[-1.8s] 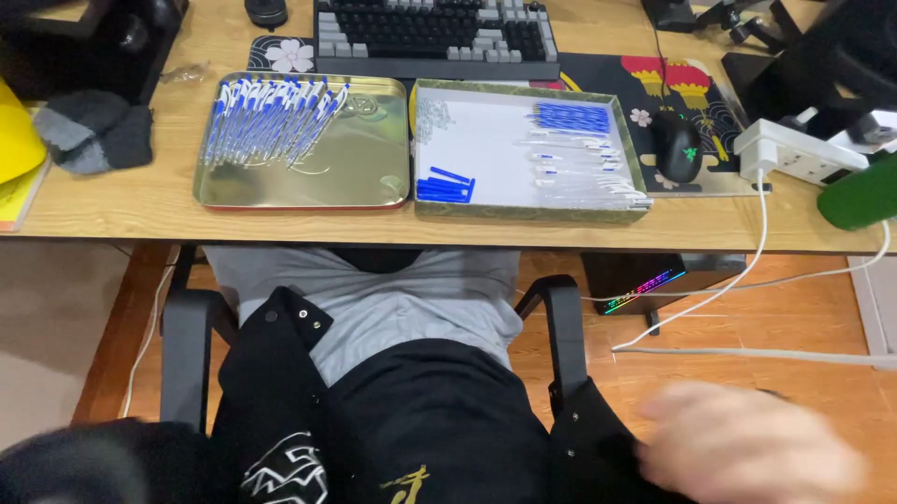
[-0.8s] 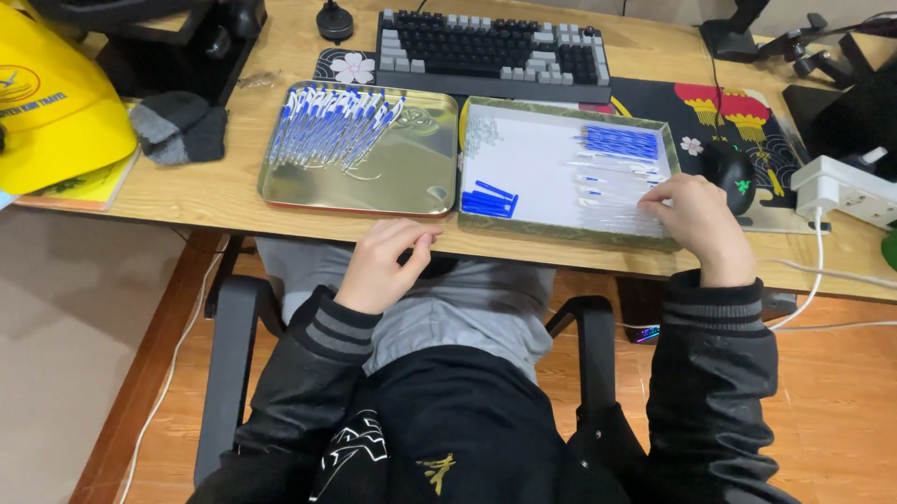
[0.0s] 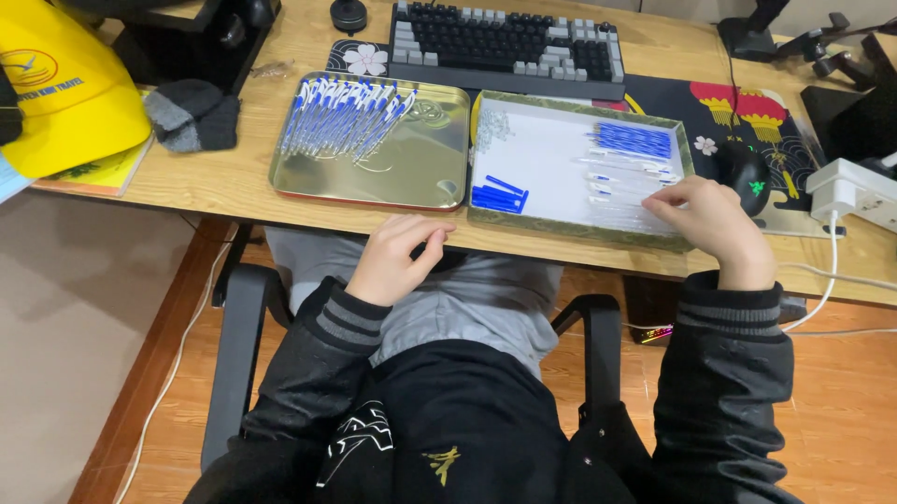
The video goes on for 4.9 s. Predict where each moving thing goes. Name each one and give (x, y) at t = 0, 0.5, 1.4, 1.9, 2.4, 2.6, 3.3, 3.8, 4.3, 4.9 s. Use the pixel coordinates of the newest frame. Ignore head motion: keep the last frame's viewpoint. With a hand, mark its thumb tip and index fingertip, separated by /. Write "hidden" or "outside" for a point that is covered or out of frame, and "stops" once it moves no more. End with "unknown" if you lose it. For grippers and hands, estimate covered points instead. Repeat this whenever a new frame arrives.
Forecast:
clear pen barrel with white clip: hidden hidden (511, 236) (449, 211) (454, 218) (456, 218) (443, 216) (452, 235) (456, 228) (460, 231)
small metal spring: hidden hidden hidden hidden hidden hidden (487, 114) (468, 224) hidden hidden
left hand: (439, 234)/(452, 231) (439, 233)/(451, 232) (482, 243)/(494, 211) (436, 225)/(441, 207) (442, 230)/(450, 212) (443, 230)/(451, 213) (443, 227)/(442, 212) (460, 239)/(461, 225) (454, 235)/(461, 214) (457, 239)/(464, 219)
right hand: (649, 202)/(648, 211) (651, 207)/(645, 208) (488, 237)/(482, 211) (501, 127)/(499, 127) (499, 129)/(493, 123) (502, 123)/(490, 117) (489, 122)/(488, 119) (470, 225)/(471, 214) (468, 225)/(461, 204) (637, 127)/(648, 141)

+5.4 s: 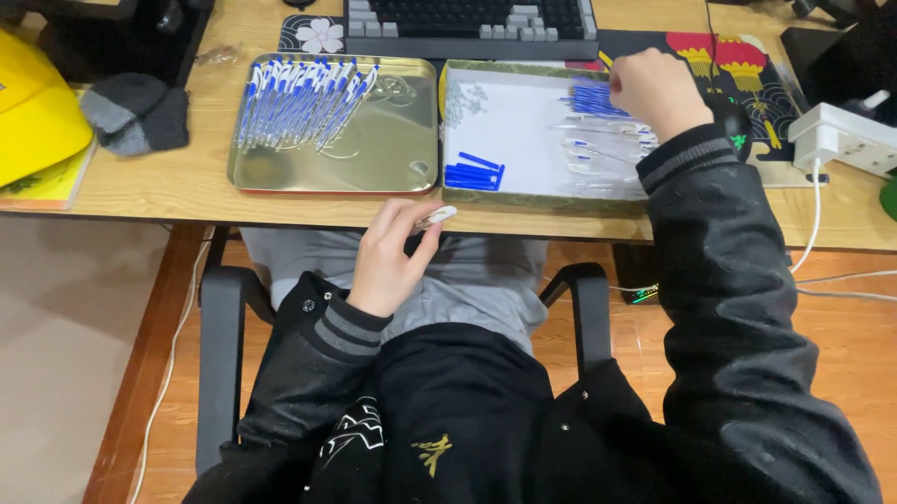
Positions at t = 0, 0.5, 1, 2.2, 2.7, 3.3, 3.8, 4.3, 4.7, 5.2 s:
clear pen barrel with white clip: (436, 217) (428, 218) (433, 249) (425, 238) (429, 239) (429, 239) (421, 240) (414, 239) stops
thin blue ink refill: hidden (543, 144) (511, 206) hidden hidden hidden hidden hidden hidden hidden
blue pen plunger: (479, 160) (479, 160) (479, 160) (479, 160) (473, 164) (478, 137) (475, 202) (452, 219) (452, 215) (440, 222)
left hand: (436, 224)/(440, 206) (428, 224)/(441, 202) (455, 242)/(461, 238) (445, 234)/(450, 223) (448, 235)/(453, 226) (447, 235)/(452, 226) (441, 232)/(448, 224) (438, 230)/(441, 222) (437, 230)/(440, 221) (432, 229)/(435, 217)
right hand: (613, 87)/(617, 88) (536, 157)/(529, 142) (522, 198)/(535, 176) (495, 156)/(489, 153) (487, 166)/(484, 161) (493, 144)/(482, 133) (464, 214)/(469, 196) (448, 226)/(446, 206) (447, 221)/(446, 205) (459, 213)/(452, 203)

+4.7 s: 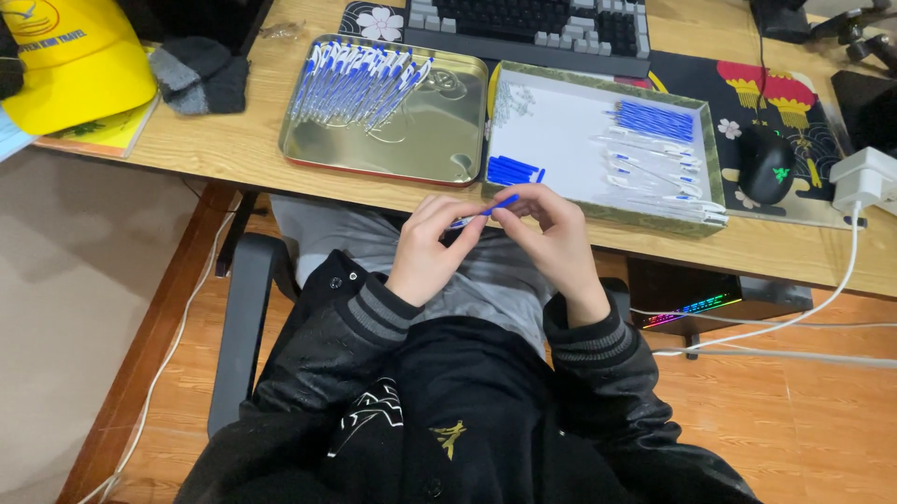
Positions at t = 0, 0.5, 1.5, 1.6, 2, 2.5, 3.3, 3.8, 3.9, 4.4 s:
clear pen barrel with white clip: (462, 221) (459, 220) (477, 218) (474, 217) (477, 214) (492, 213) (484, 206) (481, 202) stops
blue pen plunger: (500, 204) (486, 210) (490, 213) hidden hidden hidden hidden (515, 197) stops
left hand: (483, 218)/(487, 209) (478, 216)/(484, 204) (480, 220)/(491, 203) (479, 219)/(489, 201) (483, 221)/(484, 201) (480, 219)/(490, 201) (478, 212)/(480, 199) (473, 208)/(471, 187) stops
right hand: (494, 210)/(496, 193) (507, 203)/(502, 193) (493, 213)/(492, 204) (489, 214)/(488, 206) (500, 209)/(499, 204) (520, 208)/(514, 212) (533, 190)/(518, 206) (543, 195)/(527, 212) (541, 202)/(522, 197) (530, 207)/(512, 198)

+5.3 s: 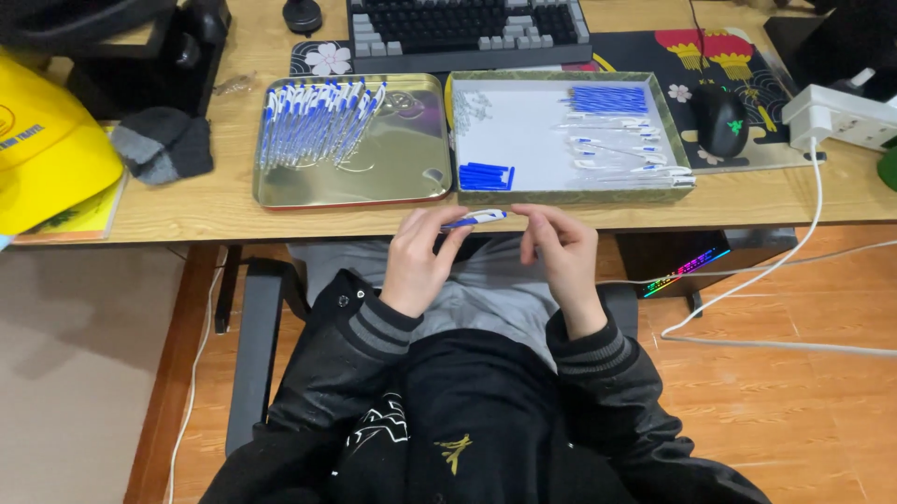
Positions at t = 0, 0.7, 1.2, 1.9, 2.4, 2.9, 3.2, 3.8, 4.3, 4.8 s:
clear pen barrel with white clip: (474, 218) (470, 217) (465, 221) (465, 220) (469, 218) (474, 220) (395, 138) (389, 108) (392, 96) (392, 93)
blue pen plunger: (505, 214) (503, 208) hidden hidden (502, 210) (504, 213) (418, 114) hidden hidden hidden
left hand: (467, 227)/(465, 209) (465, 222)/(458, 199) (469, 226)/(466, 203) (466, 225)/(461, 200) (466, 225)/(466, 207) (466, 227)/(467, 212) (388, 173)/(388, 140) (404, 145)/(404, 152) (437, 126)/(401, 108) (438, 125)/(393, 99)
right hand: (535, 214)/(513, 206) (519, 227)/(500, 215) (520, 227)/(503, 208) (519, 226)/(504, 209) (539, 218)/(522, 196) (541, 218)/(523, 200) (540, 216)/(520, 204) (519, 223)/(501, 221) (514, 227)/(495, 224) (512, 228)/(494, 226)

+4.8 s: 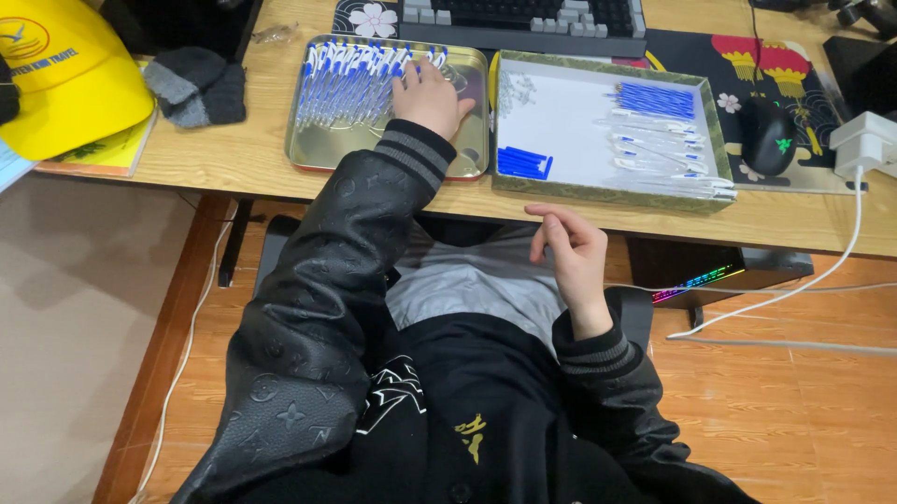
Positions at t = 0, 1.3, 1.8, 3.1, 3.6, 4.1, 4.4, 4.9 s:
clear pen barrel with white clip: (435, 60) (413, 86) stops
clear pen barrel with white clip: (653, 120) (637, 119) (629, 113) (562, 165) (502, 151) (496, 142) (501, 145) (493, 143)
left hand: (474, 101)/(431, 68) (505, 187)/(506, 158) (502, 183)/(507, 156) (453, 197)/(451, 182) (462, 181)/(471, 152) stops
right hand: (547, 216)/(527, 211) (663, 125)/(655, 129) (641, 113)/(640, 114) (559, 185)/(564, 179) (510, 113)/(511, 123) (528, 100)/(528, 87) (536, 91)/(522, 95) (523, 104)/(514, 86)

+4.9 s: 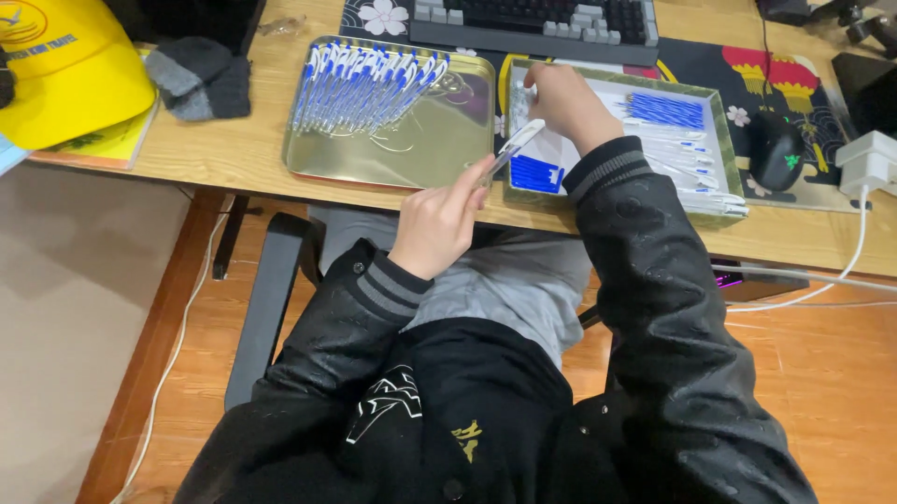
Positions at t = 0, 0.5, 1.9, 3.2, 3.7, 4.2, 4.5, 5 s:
clear pen barrel with white clip: (509, 150) (507, 152) (511, 204) (503, 197) (495, 204) (500, 219) (493, 215) (479, 206)
small metal spring: hidden (542, 103) (530, 196) hidden hidden hidden hidden hidden
thin blue ink refill: hidden hidden hidden hidden (604, 125) (573, 166) (558, 177) hidden
left hand: (478, 190)/(490, 158) (473, 191)/(483, 172) (508, 213)/(518, 192) (492, 207)/(508, 186) (499, 211)/(512, 190) (514, 221)/(527, 202) (509, 217)/(519, 199) (496, 203)/(507, 186)
right hand: (534, 108)/(526, 90) (543, 99)/(544, 105) (529, 199)/(529, 187) (663, 106)/(670, 101) (599, 131)/(594, 114) (566, 171)/(573, 149) (542, 183)/(551, 169) (585, 145)/(577, 145)

